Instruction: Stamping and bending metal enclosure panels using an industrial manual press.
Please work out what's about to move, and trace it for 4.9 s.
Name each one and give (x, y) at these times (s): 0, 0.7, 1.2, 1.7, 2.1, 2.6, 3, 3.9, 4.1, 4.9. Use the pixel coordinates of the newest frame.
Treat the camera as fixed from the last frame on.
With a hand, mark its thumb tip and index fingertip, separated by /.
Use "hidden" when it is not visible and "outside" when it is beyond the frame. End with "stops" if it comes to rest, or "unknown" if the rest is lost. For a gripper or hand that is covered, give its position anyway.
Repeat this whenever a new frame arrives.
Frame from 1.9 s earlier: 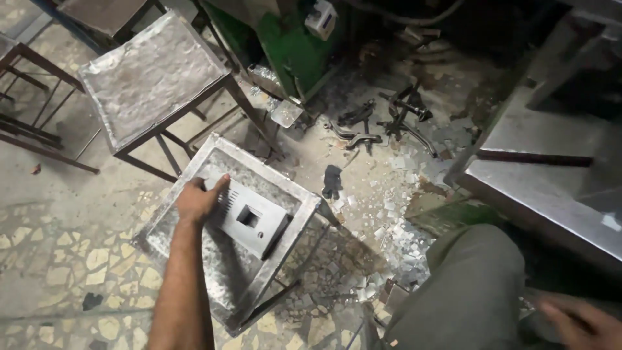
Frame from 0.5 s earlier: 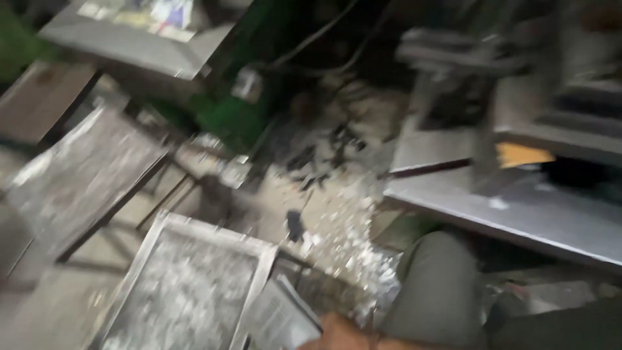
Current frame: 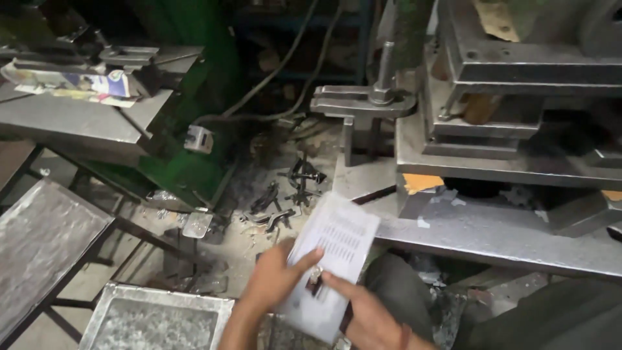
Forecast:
stack of slotted metal panels: (328, 262) (351, 209) (357, 199) (360, 199) (366, 202) (353, 206) (401, 210) stops
slotted metal panel: hidden hidden hidden hidden hidden hidden (321, 220) (565, 138) (544, 134) (546, 133)
left hand: (317, 255)/(296, 247) (310, 216)/(306, 213) (315, 194)/(315, 196) (309, 195)/(300, 190) (318, 196)/(303, 193) (308, 199)/(286, 191) (283, 224)/(282, 215) (479, 228)/(474, 210) (433, 283)/(432, 270) (401, 306)/(403, 292)
right hand: (327, 279)/(314, 272) (334, 239)/(325, 245) (448, 257)/(441, 228) (477, 206)/(481, 211) (458, 212)/(461, 214) (485, 259)/(483, 240) (481, 284)/(482, 259) (570, 160)/(561, 155) (537, 151)/(533, 150) (549, 147)/(538, 139)

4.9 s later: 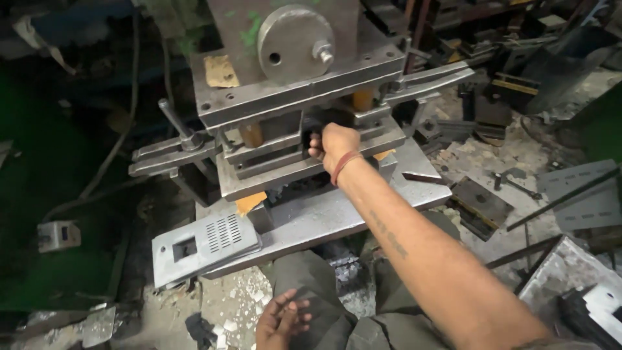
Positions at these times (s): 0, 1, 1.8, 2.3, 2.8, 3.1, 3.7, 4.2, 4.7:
slotted metal panel: (321, 124) (305, 157) (324, 219) (324, 219) (324, 219) (324, 219) (324, 219) hidden hidden
slotted metal panel: (205, 244) (204, 245) (176, 265) (322, 149) (325, 119) (321, 122) (328, 127) (328, 218) (322, 219)
slotted metal panel: hidden hidden hidden (203, 246) (203, 246) (203, 246) (198, 250) (218, 268) (323, 149)
left hand: (291, 309)/(293, 294) (158, 268)/(149, 269) (130, 300)/(116, 294) (276, 178)/(280, 174) (291, 268)/(294, 258) (244, 276)/(245, 266) (158, 262)/(137, 275) (168, 303)/(161, 297) (276, 175)/(280, 173)
right hand: (329, 134)/(319, 131) (328, 154)/(324, 168) (318, 292)/(307, 277) (340, 156)/(338, 158) (327, 129)/(318, 126) (322, 132)/(312, 131) (335, 140)/(326, 143) (350, 235)/(348, 248) (351, 158)/(342, 158)

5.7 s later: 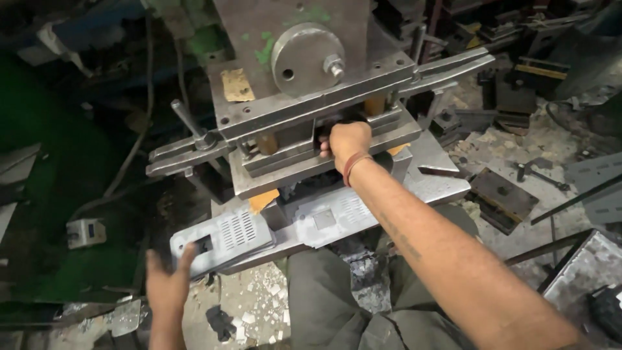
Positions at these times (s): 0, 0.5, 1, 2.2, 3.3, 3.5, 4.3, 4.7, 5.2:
slotted metal panel: (335, 124) (325, 171) (352, 216) (352, 216) (352, 216) hidden hidden hidden hidden
slotted metal panel: (222, 239) (174, 265) (315, 222) (341, 117) (328, 163) (347, 215) (338, 218) stops
slotted metal panel: hidden hidden (219, 245) (219, 245) (221, 242) (200, 249) (337, 164) (338, 121) (335, 123)
left hand: (193, 251)/(170, 256) (132, 281)/(116, 281) (268, 242)/(262, 231) (262, 281)/(266, 267) (189, 262)/(179, 275) (162, 262)/(141, 273) (295, 182)/(297, 179) (288, 202)/(299, 193) (249, 259)/(251, 246)
right hand: (339, 133)/(329, 132) (365, 180)/(362, 188) (362, 240)/(356, 239) (344, 128)/(335, 122) (352, 165)/(351, 176) (374, 227)/(365, 230) (365, 178)/(353, 178) (347, 129)/(337, 125) (339, 134)/(328, 132)

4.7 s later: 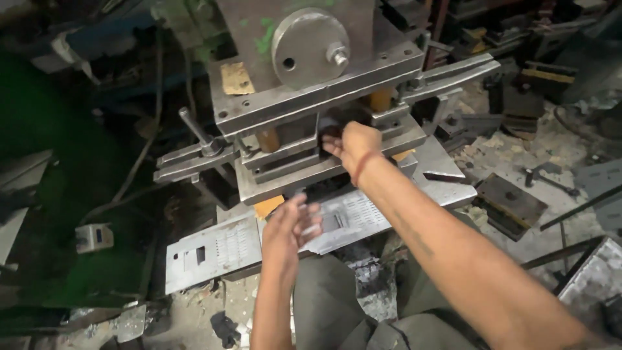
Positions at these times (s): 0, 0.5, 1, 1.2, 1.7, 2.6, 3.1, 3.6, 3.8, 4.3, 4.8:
slotted metal panel: (340, 124) (336, 126) (331, 131) (340, 128) (353, 214) (341, 220) (341, 220) (341, 220) (341, 220) (341, 220) hidden
slotted metal panel: (214, 253) (214, 253) (205, 251) (181, 260) (269, 261) (333, 145) (338, 121) (337, 122) (328, 130) (330, 175) (345, 218)
slotted metal panel: hidden hidden hidden hidden (220, 243) (220, 243) (220, 243) (220, 243) (220, 243) (217, 247) (266, 241)
left hand: (290, 205)/(301, 197) (252, 262)/(254, 250) (168, 267)/(153, 272) (156, 280)/(150, 280) (234, 278)/(233, 272) (300, 228)/(305, 216) (293, 269)/(298, 257) (268, 274)/(271, 262) (200, 265)/(200, 257) (183, 263)/(165, 274) (223, 272)/(218, 264)
right hand: (349, 132)/(339, 128) (341, 137)/(330, 135) (343, 130)/(334, 132) (353, 131)/(344, 133) (364, 229)/(361, 232) (355, 151)/(350, 152) (345, 131)/(338, 124) (341, 134)/(332, 131) (343, 136)/(333, 132) (366, 184)/(354, 189) (359, 251)/(355, 254)

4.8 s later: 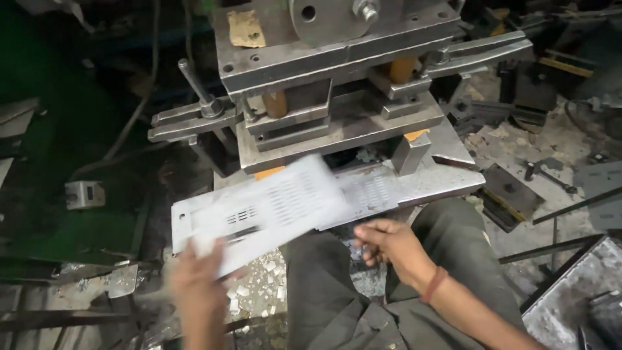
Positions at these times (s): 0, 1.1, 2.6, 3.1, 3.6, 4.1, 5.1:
slotted metal panel: (267, 214) (348, 96) (349, 196) (349, 196) (349, 196) (349, 196) hidden
slotted metal panel: hidden (218, 215) (266, 230) (349, 128) (345, 92) (339, 100) (352, 195)
left hand: (220, 242)/(215, 233) (279, 233)/(266, 220) (216, 257)/(217, 241) (297, 146)/(301, 145) (293, 232)/(296, 220) (191, 221)/(169, 227) (157, 241)/(157, 240)
right hand: (362, 230)/(356, 233) (363, 93)/(355, 91) (376, 215)/(377, 231) (375, 134)/(367, 138) (352, 99)/(343, 104) (353, 104)/(339, 107) (365, 222)/(362, 229)

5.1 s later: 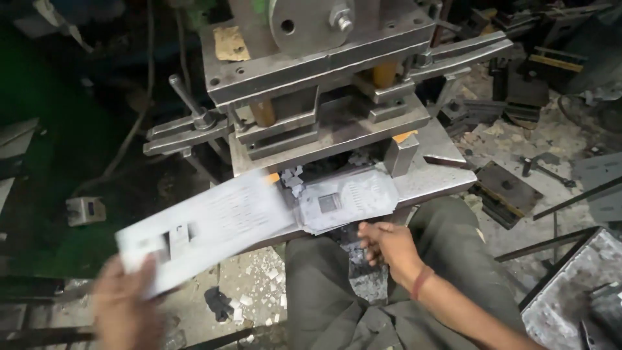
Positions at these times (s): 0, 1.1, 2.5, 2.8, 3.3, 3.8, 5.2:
slotted metal panel: (206, 231) (336, 99) (336, 206) (336, 206) (336, 206) (336, 206) hidden
slotted metal panel: hidden (213, 225) (340, 165) (343, 104) (334, 99) (328, 109) (338, 199)
slotted metal panel: hidden hidden (204, 231) (204, 231) (204, 231) (203, 230) (330, 127)
left hand: (154, 256)/(154, 255) (254, 240)/(255, 228) (295, 186)/(296, 179) (297, 164)/(298, 157) (265, 236)/(267, 223) (168, 247)/(151, 255) (286, 142)/(293, 152)
right hand: (360, 227)/(358, 234) (340, 110)/(328, 112) (368, 192)/(358, 194) (349, 118)/(343, 116) (339, 113)/(326, 113) (342, 109)/(335, 114) (360, 135)/(356, 139)

